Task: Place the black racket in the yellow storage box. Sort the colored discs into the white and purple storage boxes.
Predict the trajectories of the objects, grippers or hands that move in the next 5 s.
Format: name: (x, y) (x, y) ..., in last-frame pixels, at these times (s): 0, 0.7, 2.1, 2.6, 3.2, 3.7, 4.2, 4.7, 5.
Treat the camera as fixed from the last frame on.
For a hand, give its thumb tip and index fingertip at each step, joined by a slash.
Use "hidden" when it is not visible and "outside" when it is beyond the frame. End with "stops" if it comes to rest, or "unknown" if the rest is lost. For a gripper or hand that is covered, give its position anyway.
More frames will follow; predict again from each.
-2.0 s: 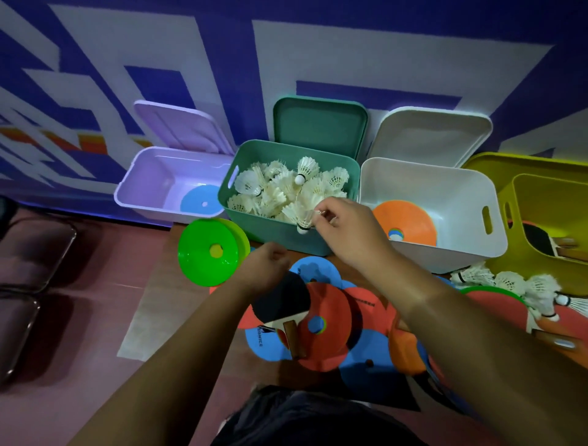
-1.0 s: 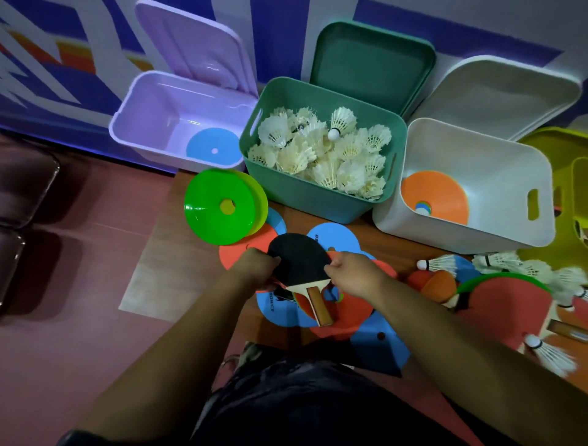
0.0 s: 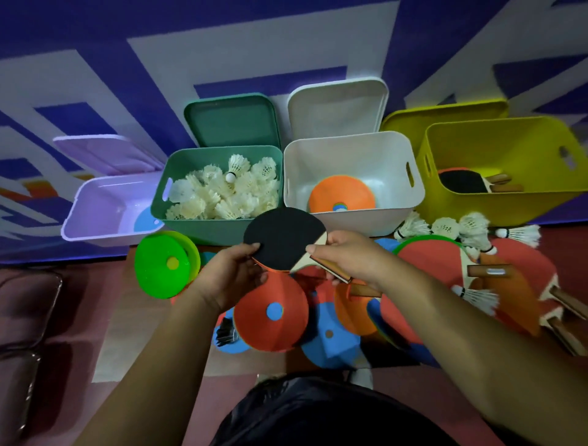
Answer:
black table tennis racket: (289, 241) (492, 170) (462, 178) stops
black shuttlecock: (227, 333) (227, 333) (227, 333) (227, 333) (231, 334) (210, 281) (232, 218) (253, 185) (259, 185)
left hand: (261, 248)/(270, 245) (404, 207)/(410, 210) (305, 222)/(311, 220) (203, 299)/(209, 299) (227, 334)/(222, 337) (194, 282)/(192, 287) (212, 214)/(208, 220) (222, 182)/(224, 177) (220, 215)/(227, 214)
right hand: (306, 247)/(317, 257) (505, 188)/(505, 188) (366, 208)/(352, 207) (268, 271)/(260, 278) (256, 284)/(251, 292) (251, 259)/(245, 265) (258, 224)/(250, 230) (277, 217)/(268, 222) (280, 233)/(271, 238)

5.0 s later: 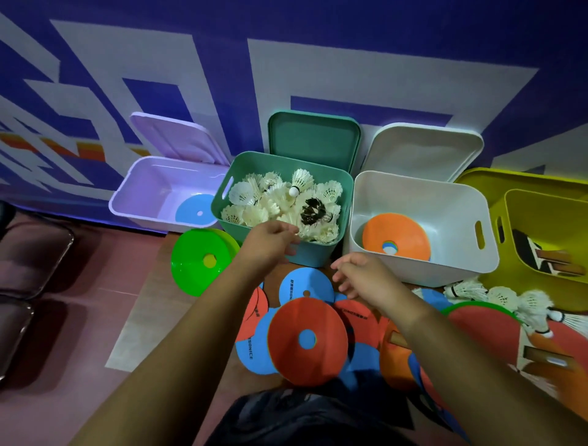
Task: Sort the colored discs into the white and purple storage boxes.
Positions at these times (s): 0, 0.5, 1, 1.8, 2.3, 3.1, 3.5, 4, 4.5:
red cone disc: (308, 340) (307, 340) (300, 335) (362, 232) (404, 220) (389, 237) stops
green and yellow cone discs: (204, 261) (204, 261) (204, 261) (204, 261) (204, 261) (204, 261) (204, 261) (214, 260) (234, 279)
left hand: (289, 235)/(295, 234) (276, 346)/(271, 343) (264, 320)/(266, 329) (301, 248)/(310, 248) (312, 261)/(320, 256) (221, 297)/(230, 292) (176, 296)/(179, 292) (186, 280)/(185, 276) (188, 281)/(191, 284)
right hand: (344, 267)/(333, 271) (345, 332)/(337, 331) (332, 323)/(335, 333) (411, 231)/(402, 245) (445, 236)/(436, 239) (279, 277)/(272, 281) (232, 269)/(247, 258) (228, 263)/(233, 261) (250, 259)/(255, 267)

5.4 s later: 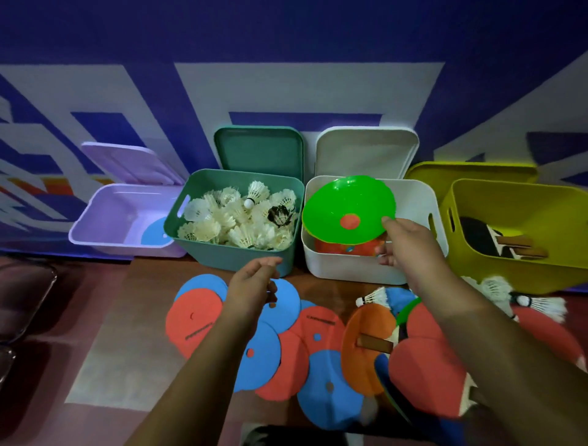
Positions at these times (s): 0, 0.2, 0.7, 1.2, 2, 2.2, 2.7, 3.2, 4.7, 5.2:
green and yellow cone discs: (349, 212) (345, 233) stops
flat red discs with lettering: (194, 320) (194, 320) (194, 320) (195, 319) (197, 317) (203, 321) (202, 319) (213, 307) (257, 360) (256, 370)
flat blue disc with lettering: (281, 304) (281, 304) (281, 304) (281, 304) (271, 306) (266, 304) (255, 286) (243, 300) hidden hidden
overlapping flat blue discs: (256, 355) (256, 355) (256, 355) (256, 355) (256, 355) (256, 355) (256, 355) (256, 355) (233, 333) (237, 339)
flat red disc: (287, 367) (287, 367) (287, 367) (287, 367) (287, 367) (287, 367) (287, 367) (287, 367) (281, 389) (277, 396)
left hand: (271, 269)/(282, 261) (270, 281)/(279, 276) (230, 309)/(239, 308) (186, 323)/(178, 322) (185, 325)/(169, 319) (190, 325)/(176, 319) (183, 321)/(181, 315) (194, 315)/(192, 301) (217, 365)/(221, 352) (233, 371)/(223, 352)
right hand: (386, 220)/(377, 228) (389, 239)/(381, 238) (310, 285)/(301, 289) (268, 308)/(268, 301) (281, 297)/(286, 286) (276, 290)/(279, 289) (267, 286)/(270, 293) (247, 312)/(243, 312) (269, 360)/(274, 334) (275, 372)/(275, 338)

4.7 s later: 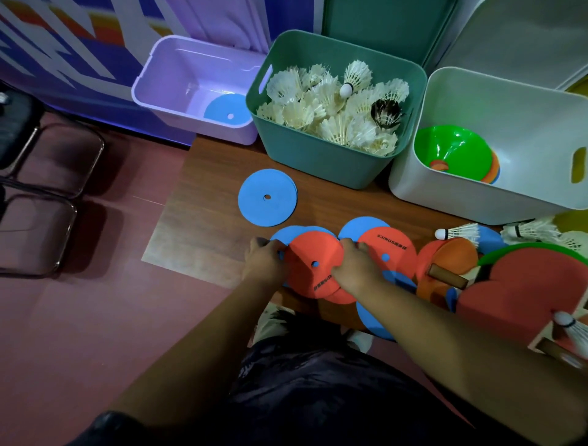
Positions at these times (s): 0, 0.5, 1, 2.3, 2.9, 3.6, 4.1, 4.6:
flat red discs with lettering: (314, 264) (314, 273) (306, 237) (252, 190) (217, 95) (219, 111) stops
overlapping flat blue discs: (296, 235) (302, 242) (301, 212) hidden hidden hidden hidden hidden
flat red disc: (342, 295) (339, 300) (330, 259) hidden hidden hidden hidden hidden
flat red disc: (386, 250) (386, 250) (386, 250) (386, 250) (386, 250) (386, 250) (386, 250) (333, 231)
left hand: (283, 261)/(286, 250) (305, 271)/(293, 251) (289, 234)/(285, 222) (227, 162)/(225, 149) (163, 71)/(169, 61) (194, 142)/(200, 140) (261, 199)/(245, 201) (248, 210)/(237, 201)
right hand: (336, 268)/(341, 245) (340, 279)/(343, 249) (323, 236)/(330, 228) (252, 163)/(266, 157) (216, 63)/(227, 56) (225, 145)/(220, 152) (308, 206)/(307, 206) (344, 233)/(358, 211)

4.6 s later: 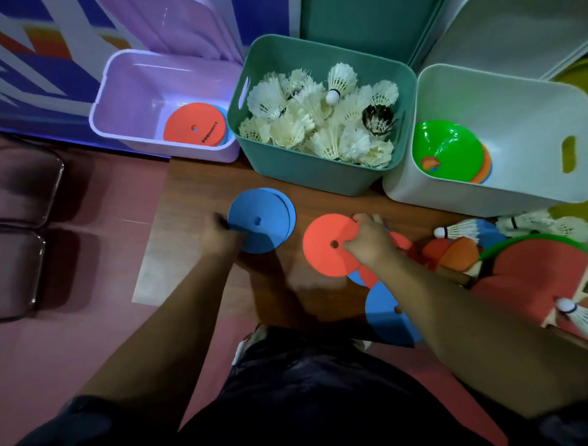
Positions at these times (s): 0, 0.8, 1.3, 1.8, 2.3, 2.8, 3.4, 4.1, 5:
flat blue disc: (258, 221) (311, 273) (325, 267) (318, 265) (335, 246) (333, 243) (340, 252) hidden hidden
flat red disc: (334, 245) (333, 256) (335, 240) (319, 229) (340, 214) (348, 214) hidden hidden hidden
flat blue disc: (284, 211) (284, 211) (284, 211) (284, 211) (266, 224) (275, 225) (298, 217) (388, 239) (455, 246)
flat blue disc: (356, 277) (356, 277) (356, 277) (356, 277) (356, 277) (356, 277) (356, 277) (356, 277) (390, 251)
left hand: (242, 235)/(230, 226) (298, 283)/(292, 276) (317, 276)/(308, 263) (306, 263)/(308, 252) (263, 219)/(257, 217) (267, 218)/(231, 217) (281, 214)/(287, 218) (378, 234)/(380, 234) (363, 231)/(351, 233)
right hand: (345, 246)/(356, 220) (358, 263)/(354, 248) (352, 268)/(356, 246) (331, 254)/(342, 260) (351, 237)/(356, 240) (355, 239)/(358, 239) (367, 253)/(363, 251) (422, 239)/(420, 236) (504, 256)/(499, 244)

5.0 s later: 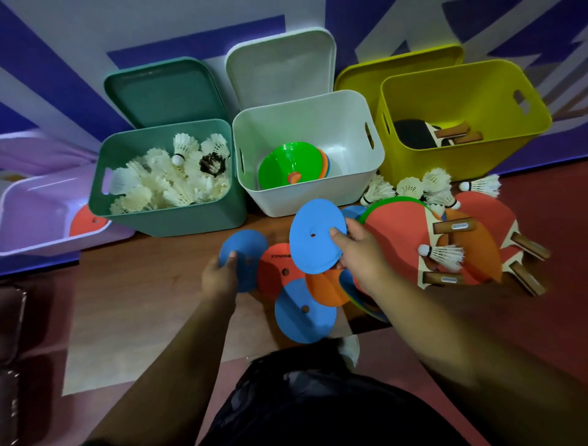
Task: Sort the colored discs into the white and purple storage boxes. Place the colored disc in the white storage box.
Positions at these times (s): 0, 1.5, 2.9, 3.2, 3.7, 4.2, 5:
flat blue disc: (316, 235) (178, 272) (85, 218) stops
orange cone disc: (328, 285) (328, 285) (328, 285) (328, 285) (328, 285) (328, 285) (339, 225)
left hand: (234, 252)/(232, 257) (130, 284)/(111, 264) (46, 242)/(47, 237) (95, 257)/(101, 255) (193, 251)/(200, 253) (307, 263)/(305, 262) (299, 211)/(302, 217)
right hand: (333, 229)/(329, 222) (174, 272)/(162, 232) (101, 213)/(83, 213) (131, 225)/(117, 224) (253, 239)/(240, 237) (373, 261)/(361, 258) (406, 264)/(395, 261)

